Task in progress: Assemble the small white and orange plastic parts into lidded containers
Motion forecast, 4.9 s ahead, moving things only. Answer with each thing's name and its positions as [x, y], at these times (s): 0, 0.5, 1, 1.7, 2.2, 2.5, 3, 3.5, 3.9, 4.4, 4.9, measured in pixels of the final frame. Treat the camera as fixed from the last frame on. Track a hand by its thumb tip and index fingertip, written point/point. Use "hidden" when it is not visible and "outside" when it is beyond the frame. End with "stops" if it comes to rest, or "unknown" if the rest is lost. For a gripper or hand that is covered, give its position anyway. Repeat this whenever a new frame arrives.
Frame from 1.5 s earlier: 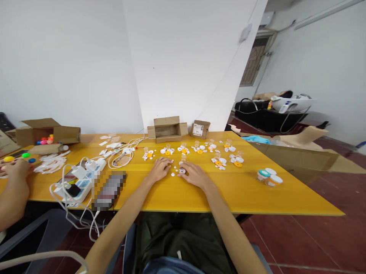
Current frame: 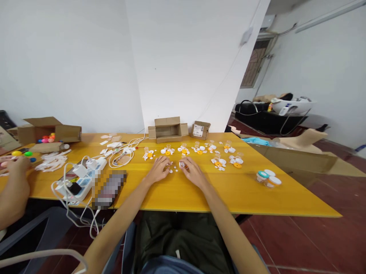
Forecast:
white plastic disc with center hole: [181, 164] [180, 163] [177, 166] [172, 169] stops
right hand: [181, 166]/[176, 164] [180, 166]/[175, 163] [177, 168]/[172, 164] [172, 171]/[167, 168] [170, 172]/[167, 170] stops

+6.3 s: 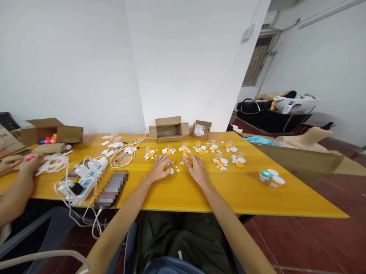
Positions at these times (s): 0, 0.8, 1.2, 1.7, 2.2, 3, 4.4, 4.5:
right hand: [188, 160]/[185, 155] [182, 163]/[177, 158] [176, 167]/[174, 169] [178, 170]/[175, 171] [178, 169]/[175, 170] stops

